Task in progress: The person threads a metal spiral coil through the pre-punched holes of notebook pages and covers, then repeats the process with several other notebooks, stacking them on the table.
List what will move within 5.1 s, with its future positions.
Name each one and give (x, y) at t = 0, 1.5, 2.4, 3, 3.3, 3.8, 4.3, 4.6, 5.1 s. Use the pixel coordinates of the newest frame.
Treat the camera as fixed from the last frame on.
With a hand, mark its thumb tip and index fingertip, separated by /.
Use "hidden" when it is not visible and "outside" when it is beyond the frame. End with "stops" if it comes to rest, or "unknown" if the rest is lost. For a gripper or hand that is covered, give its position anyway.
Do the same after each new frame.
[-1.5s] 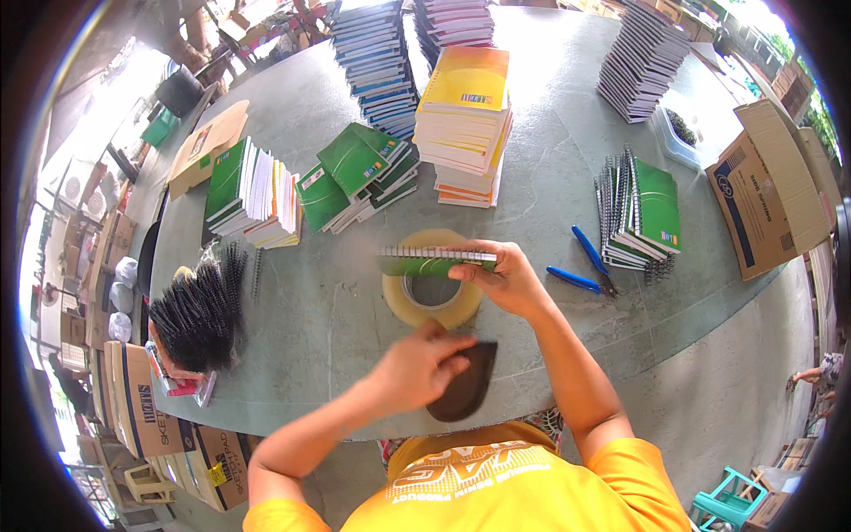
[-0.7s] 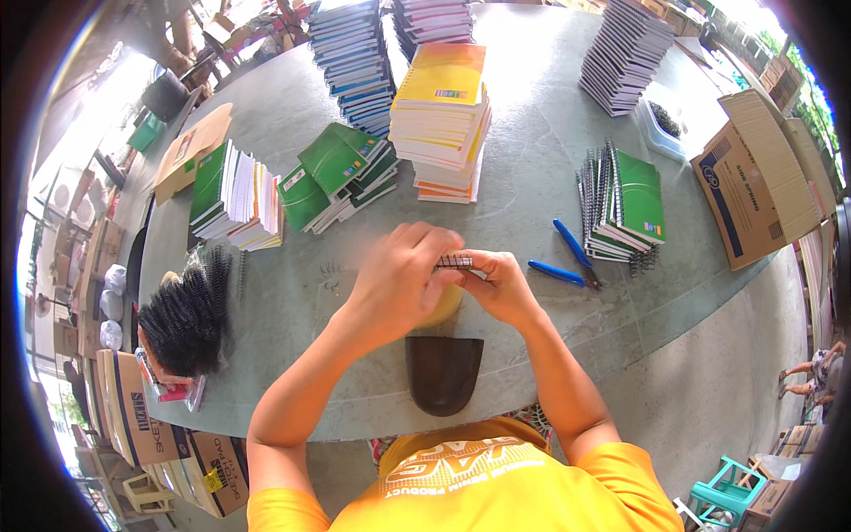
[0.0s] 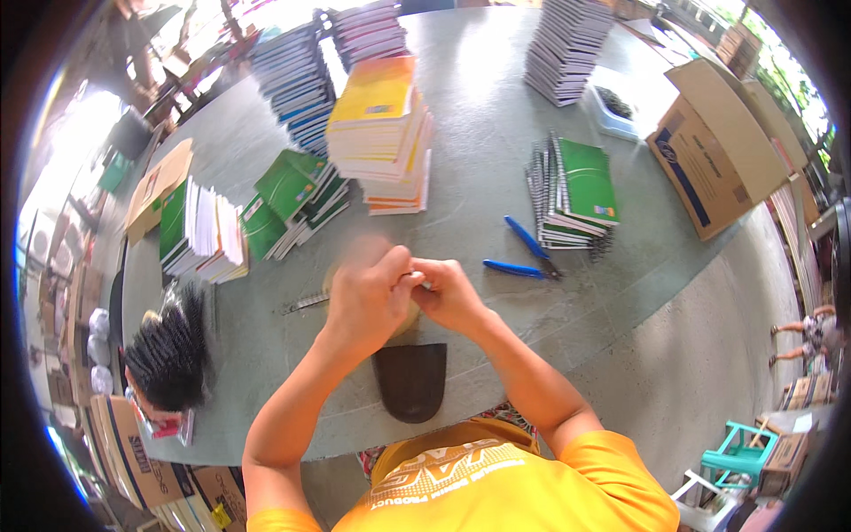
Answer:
green notebook: (415, 281) (589, 179) stops
green notebook: (285, 184) (292, 179) (329, 278) (322, 289) (322, 302) (285, 328) (321, 294) (347, 292) (341, 298)
black spiral coil: (319, 299) (564, 177) stops
black spiral coil: hidden hidden hidden hidden hidden (216, 301) (257, 348) (298, 387) (290, 331)
left hand: (408, 283)/(409, 262) (341, 226)/(330, 202) (343, 294)/(328, 267) (357, 290)/(338, 263) (377, 301)/(367, 285) (222, 314)/(215, 317) (198, 308)/(198, 293) (309, 310)/(316, 290) (318, 310)/(313, 299)
right hand: (406, 287)/(395, 272) (543, 320)/(531, 326) (402, 274)/(398, 260) (377, 278)/(384, 254) (380, 286)/(388, 247) (362, 314)/(353, 306) (345, 292)/(338, 274) (335, 298)/(337, 286) (335, 306)/(344, 289)

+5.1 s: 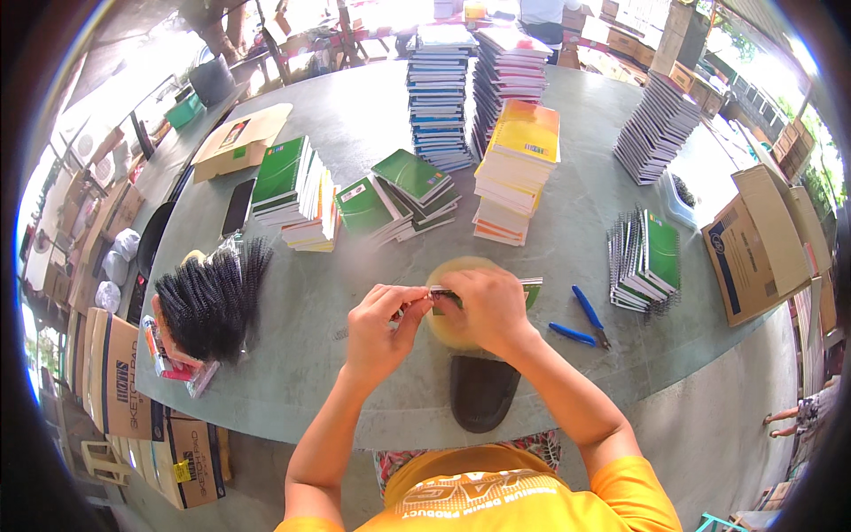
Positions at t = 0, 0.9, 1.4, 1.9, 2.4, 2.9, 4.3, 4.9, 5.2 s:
dark brown rounded pad: (483, 392) (487, 392) (391, 298) (400, 282) (431, 261) (448, 263) (486, 388) stops
green notebook: (484, 294) (480, 293) (485, 291) (485, 295) (482, 300) (486, 291) (510, 284) (512, 294) (501, 266)
black spiral coil: (386, 317) (410, 285) (435, 286) (447, 291) (464, 300) (474, 279) (519, 279) (514, 290) (513, 263)
left hand: (422, 304)/(420, 293) (481, 385)/(465, 353) (405, 337)/(390, 301) (408, 305)/(411, 263) (443, 279)/(445, 242) (447, 282)/(455, 249) (516, 287)/(517, 270) (519, 290)/(525, 275) (467, 284)/(478, 267)
right hand: (433, 305)/(446, 292) (449, 297)/(445, 279) (497, 294)/(493, 279) (489, 303)/(483, 285) (486, 316)/(475, 296) (489, 302)/(479, 284) (506, 296)/(501, 289) (508, 299)/(504, 282) (539, 272)/(551, 249)

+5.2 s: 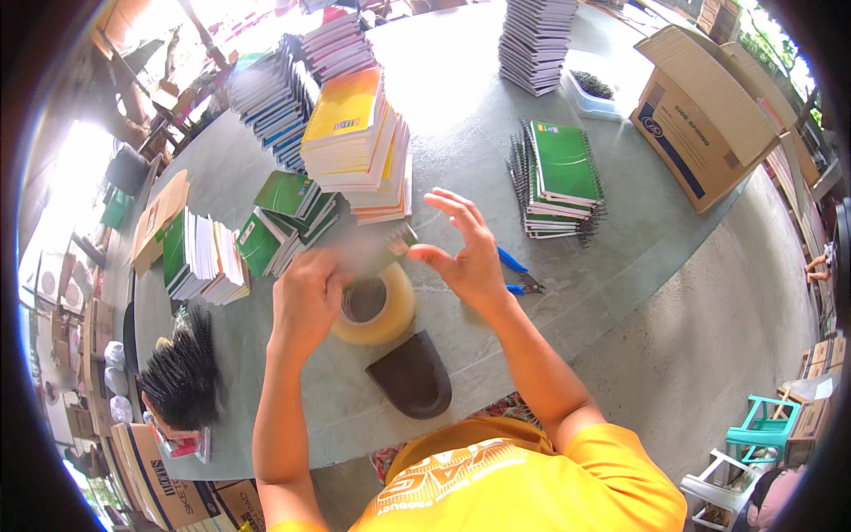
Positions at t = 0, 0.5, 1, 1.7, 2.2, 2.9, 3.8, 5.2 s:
green notebook: (376, 253) (576, 154) (559, 158) stops
green notebook: (283, 193) (283, 193) (278, 199) (342, 267) (352, 284) (343, 311) (327, 300) (334, 295)
black spiral coil: hidden hidden hidden hidden hidden hidden (184, 358) (284, 313)
left hand: (345, 285)/(350, 264) (392, 243)/(381, 213) (307, 216)/(296, 207) (329, 283)/(319, 263) (344, 306)/(333, 285) (325, 320)/(315, 307) (188, 345)/(184, 339) (299, 322)/(285, 311)
right hand: (408, 246)/(413, 216) (545, 175)/(561, 138) (512, 196)/(534, 152) (351, 272)/(339, 243) (372, 283)/(364, 263) (345, 322)/(339, 306) (328, 296)/(323, 287) (308, 300)/(302, 286)

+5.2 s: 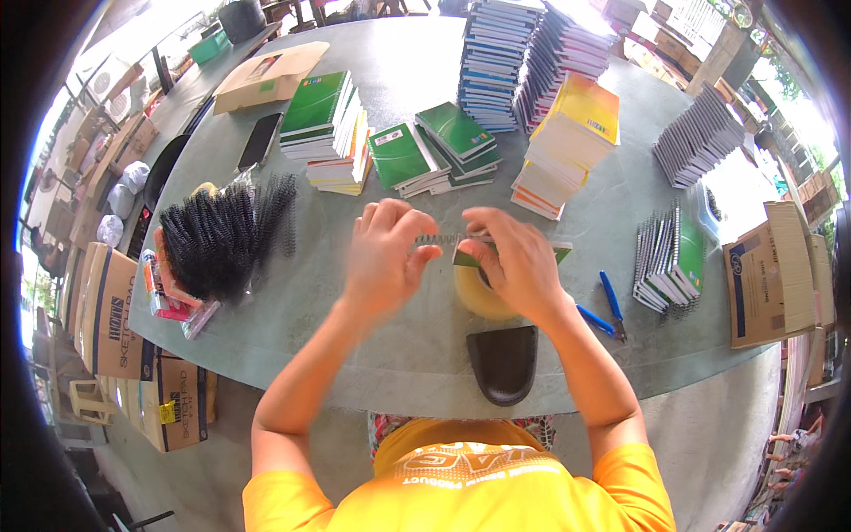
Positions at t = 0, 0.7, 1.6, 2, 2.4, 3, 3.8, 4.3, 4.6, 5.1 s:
dark brown rounded pad: (503, 363) (446, 281) (484, 229) (523, 288) (495, 385) (490, 380) stops
green notebook: (508, 254) (510, 246) (521, 264) (516, 254) (508, 258) (530, 264) (551, 272) (608, 248) (718, 233) (687, 252)
black spiral coil: (428, 239) (432, 227) (503, 260) (477, 241) (484, 246) (533, 259) (549, 270) (621, 264) (736, 252) (671, 236)
left hand: (439, 256)/(431, 238) (420, 283)/(435, 251) (467, 238)/(484, 198) (490, 264)/(518, 233) (498, 360)/(494, 339) (525, 265)/(525, 241) (551, 272)/(557, 265) (581, 314)/(596, 286) (606, 291)/(618, 271) (664, 243)/(668, 230)
right hand: (470, 243)/(473, 227) (520, 260)/(514, 238) (514, 275)/(505, 250) (515, 272)/(504, 247) (512, 270)/(503, 247) (530, 272)/(528, 252) (535, 277)/(534, 263) (614, 263)/(605, 250) (724, 245)/(719, 230) (696, 258)/(686, 247)

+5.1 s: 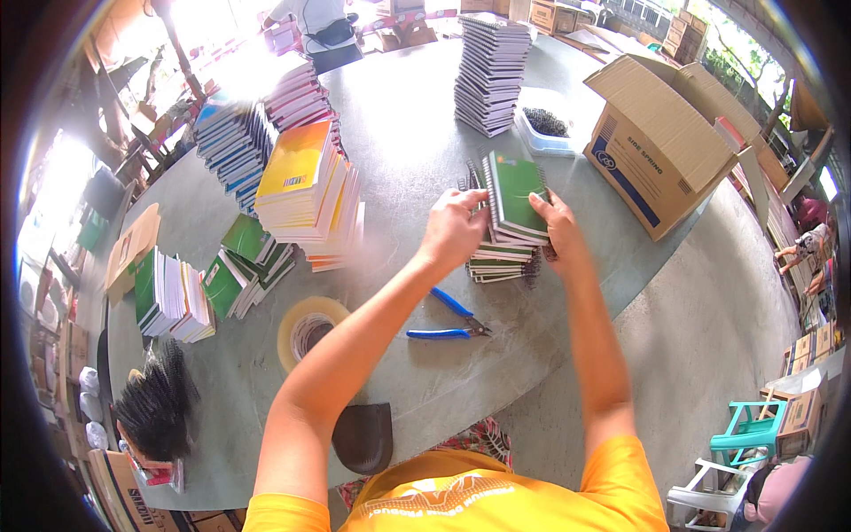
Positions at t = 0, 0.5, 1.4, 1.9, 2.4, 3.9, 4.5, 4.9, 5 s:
green notebook: (519, 197) (524, 202) (501, 202) stops
green notebook: (223, 286) (223, 286) (220, 284) (274, 336) (278, 328) (283, 331) (282, 343) (288, 345) (289, 344)
green cover sheet with barcode: (221, 285) (221, 285) (217, 284) (236, 312) stops
black spiral coil: (492, 193) (491, 200) (476, 204) stops
black spiral coil: hidden hidden hidden hidden hidden (183, 373) (217, 369) (257, 362) (258, 362)
left hand: (480, 209)/(481, 191) (470, 207)/(470, 196) (232, 319)/(224, 297) (276, 357)/(277, 333) (329, 367)/(289, 337) (201, 384)/(194, 389) (265, 372)/(252, 337) (262, 360)/(261, 355) (264, 358)/(264, 357)
right hand: (537, 193)/(526, 187) (547, 202)/(536, 185) (600, 210)/(604, 172) (303, 343)/(288, 327) (329, 367)/(319, 338) (293, 334)/(291, 319) (285, 332)/(280, 322) (293, 338)/(282, 330) (294, 339)/(279, 331)

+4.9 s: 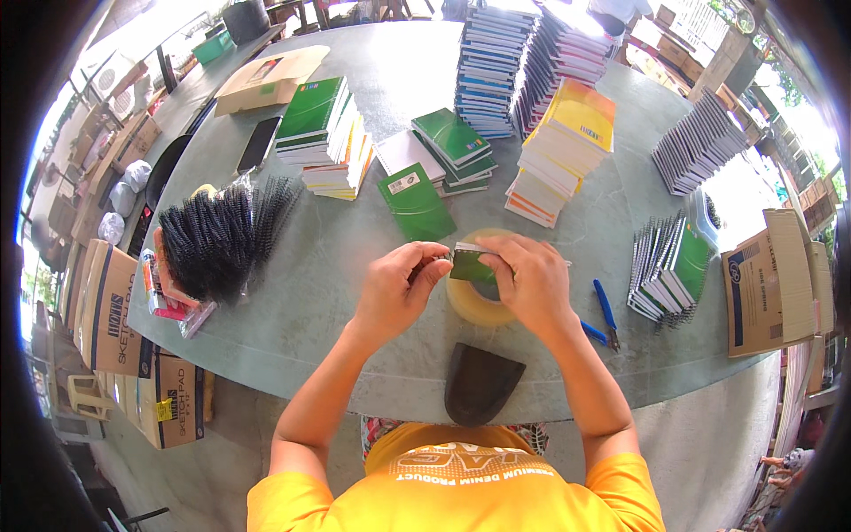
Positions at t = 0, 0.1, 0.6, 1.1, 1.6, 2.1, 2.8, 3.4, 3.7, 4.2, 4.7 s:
dark brown rounded pad: (480, 383) (480, 383) (480, 383) (480, 383) (437, 256) (434, 239) (478, 249) (514, 266) (498, 337) (481, 360) (481, 360)
green notebook: (489, 265) (490, 265) (489, 264) (508, 264) (511, 260) (511, 257) (513, 266) (520, 270) (502, 268) (511, 270) (530, 273)
black spiral coil: (432, 261) (433, 261) (444, 250) (450, 252) (355, 209) (467, 237) (493, 252) (520, 266) (498, 257) (521, 258) (538, 269)
left hand: (445, 262)/(439, 256) (448, 262)/(439, 260) (451, 252)/(444, 252) (458, 283)/(442, 261) (441, 277)/(438, 231) (437, 265)/(454, 229) (451, 237)/(463, 197) (487, 253)/(506, 219) (494, 328)/(501, 299) (505, 267)/(515, 243) (539, 278)/(549, 266)
right hand: (488, 259)/(483, 246) (487, 261)/(478, 245) (480, 268)/(472, 254) (467, 256)/(469, 244) (519, 265)/(521, 250) (523, 271)/(528, 251) (510, 278)/(507, 257) (504, 281)/(497, 258) (506, 276)/(498, 255) (519, 275)/(511, 263) (520, 280)/(514, 268)

